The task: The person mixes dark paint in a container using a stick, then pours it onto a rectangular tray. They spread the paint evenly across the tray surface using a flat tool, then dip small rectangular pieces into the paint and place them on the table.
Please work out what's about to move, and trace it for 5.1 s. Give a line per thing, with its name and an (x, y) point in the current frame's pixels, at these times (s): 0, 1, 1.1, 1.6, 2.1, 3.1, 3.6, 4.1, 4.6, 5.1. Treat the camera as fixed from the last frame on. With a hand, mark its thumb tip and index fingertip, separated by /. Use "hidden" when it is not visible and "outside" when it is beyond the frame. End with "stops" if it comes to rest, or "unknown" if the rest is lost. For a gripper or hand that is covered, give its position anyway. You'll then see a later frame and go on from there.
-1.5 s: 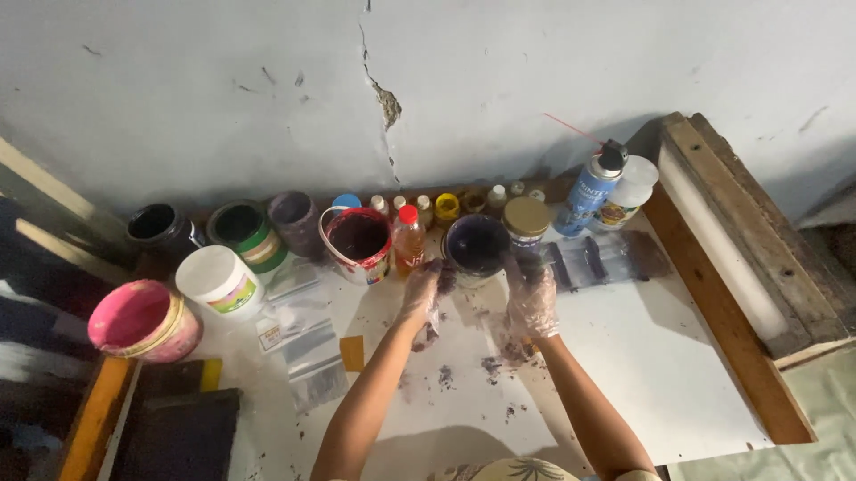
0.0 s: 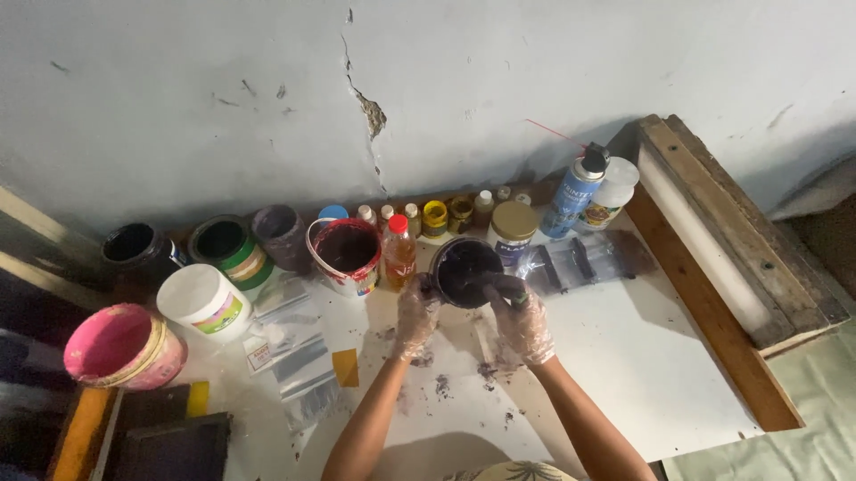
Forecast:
paint-covered green mixing stick: (492, 286) (478, 275) (476, 282) (478, 279) (485, 283) (498, 283) (492, 284) (478, 292) (481, 287) (464, 297)
left hand: (445, 293)/(435, 280) (443, 288)/(430, 278) (440, 286)/(431, 280) (437, 287)/(432, 282) (440, 290)/(432, 281) (445, 288)/(425, 266) (426, 285)/(418, 265) (441, 291)/(416, 270) (425, 278)/(429, 275) (427, 287)/(421, 272)
right hand: (487, 288)/(494, 282) (461, 279)/(469, 273) (450, 285)/(456, 276) (459, 289)/(463, 280) (477, 291)/(481, 280) (515, 266)/(511, 267) (522, 266)/(503, 270) (488, 291)/(487, 283) (483, 304)/(479, 288) (470, 306)/(467, 292)

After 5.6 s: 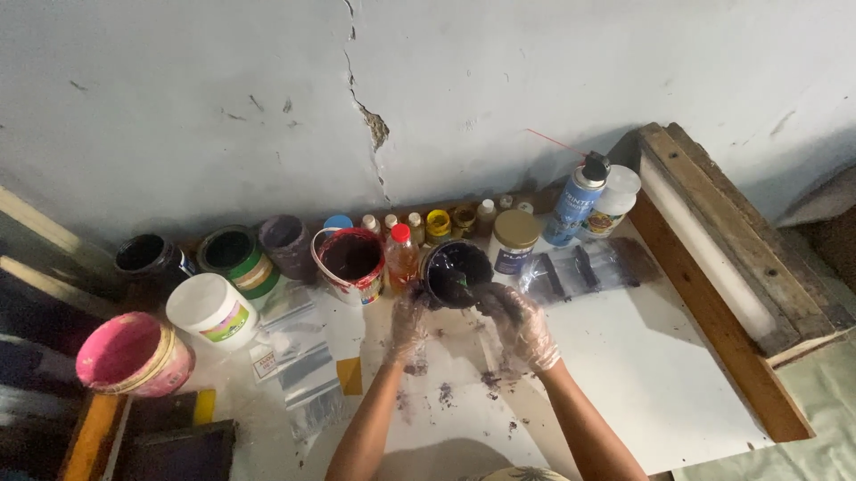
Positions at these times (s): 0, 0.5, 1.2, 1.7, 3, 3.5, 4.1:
paint-covered green mixing stick: (472, 294) (475, 282) (485, 279) (487, 280) (489, 289) (496, 291) (497, 288)
left hand: (434, 297)/(432, 288) (431, 296)/(424, 281) (432, 299)/(421, 278) (428, 299)/(412, 271) (434, 298)/(429, 284) stops
right hand: (483, 296)/(480, 286) (477, 283)/(476, 276) (490, 272)/(486, 273) (494, 269)/(490, 274) (486, 292)/(482, 282) (488, 296)/(509, 268) (518, 284)/(509, 285)

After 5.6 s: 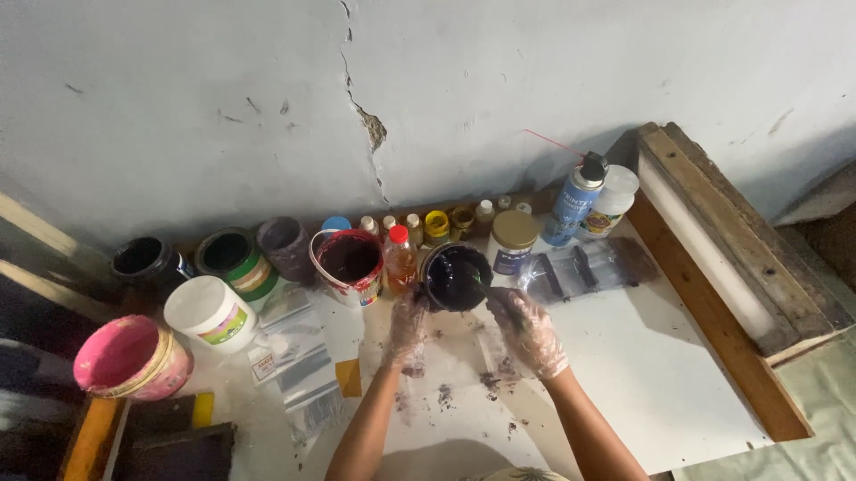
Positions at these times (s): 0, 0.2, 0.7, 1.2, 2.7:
paint-covered green mixing stick: (488, 294) (485, 291) (490, 289) (500, 282) (474, 281)
right hand: (489, 306)/(490, 294) (483, 303)/(482, 286) (480, 304)/(504, 272) (532, 275)/(522, 273) (473, 292)/(467, 289)

